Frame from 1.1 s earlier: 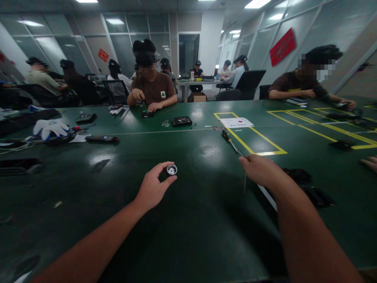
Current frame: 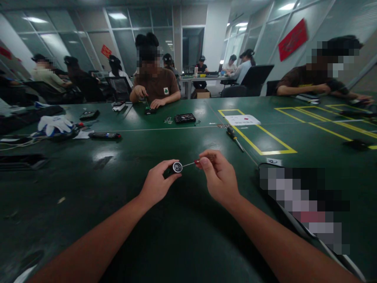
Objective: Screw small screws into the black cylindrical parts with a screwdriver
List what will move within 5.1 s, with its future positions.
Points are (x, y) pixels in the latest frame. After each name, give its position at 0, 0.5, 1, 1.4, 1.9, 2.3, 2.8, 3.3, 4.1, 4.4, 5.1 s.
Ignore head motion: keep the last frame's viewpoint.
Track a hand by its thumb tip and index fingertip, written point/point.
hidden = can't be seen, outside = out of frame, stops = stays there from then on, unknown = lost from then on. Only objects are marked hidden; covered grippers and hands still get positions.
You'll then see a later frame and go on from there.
right hand: (202, 157)/(199, 156) (201, 161)/(197, 161) (200, 162)/(197, 161) (200, 161)/(197, 160) (199, 163)/(196, 161) (198, 164)/(195, 162) (201, 162)/(197, 160) (198, 164)/(196, 161) (198, 163)/(196, 161) (195, 165)/(192, 161) (205, 151)/(200, 157)

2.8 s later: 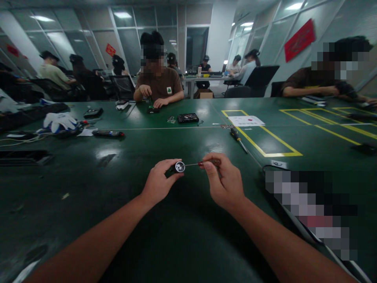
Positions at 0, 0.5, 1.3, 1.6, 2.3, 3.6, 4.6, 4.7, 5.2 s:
left hand: (181, 173)/(182, 161) (181, 173)/(182, 161) (181, 173)/(182, 161) (180, 173)/(182, 161) (179, 173)/(182, 161) (179, 174)/(182, 161) (179, 174)/(182, 163) (179, 174)/(182, 163) (174, 167)/(175, 155)
right hand: (205, 163)/(202, 160) (202, 165)/(200, 162) (203, 164)/(200, 161) (199, 165)/(196, 162) (209, 152)/(204, 157) (207, 153)/(202, 156) (204, 157)/(200, 159) (205, 157)/(200, 159) (212, 152)/(208, 155)

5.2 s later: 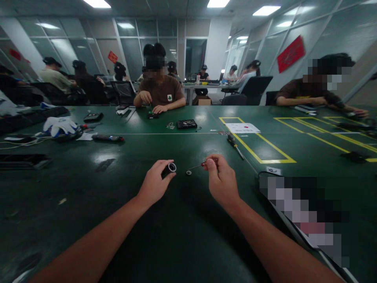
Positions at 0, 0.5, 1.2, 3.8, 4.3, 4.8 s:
black cylindrical part: (168, 170) (178, 176) (173, 163) hidden hidden hidden
left hand: (173, 172)/(174, 161) (182, 178)/(185, 174) (177, 165)/(176, 164) unknown
right hand: (209, 159)/(205, 161) (216, 154)/(211, 156) (215, 156)/(210, 157) (208, 158)/(204, 161) (207, 159)/(203, 162) (199, 163)/(200, 162)

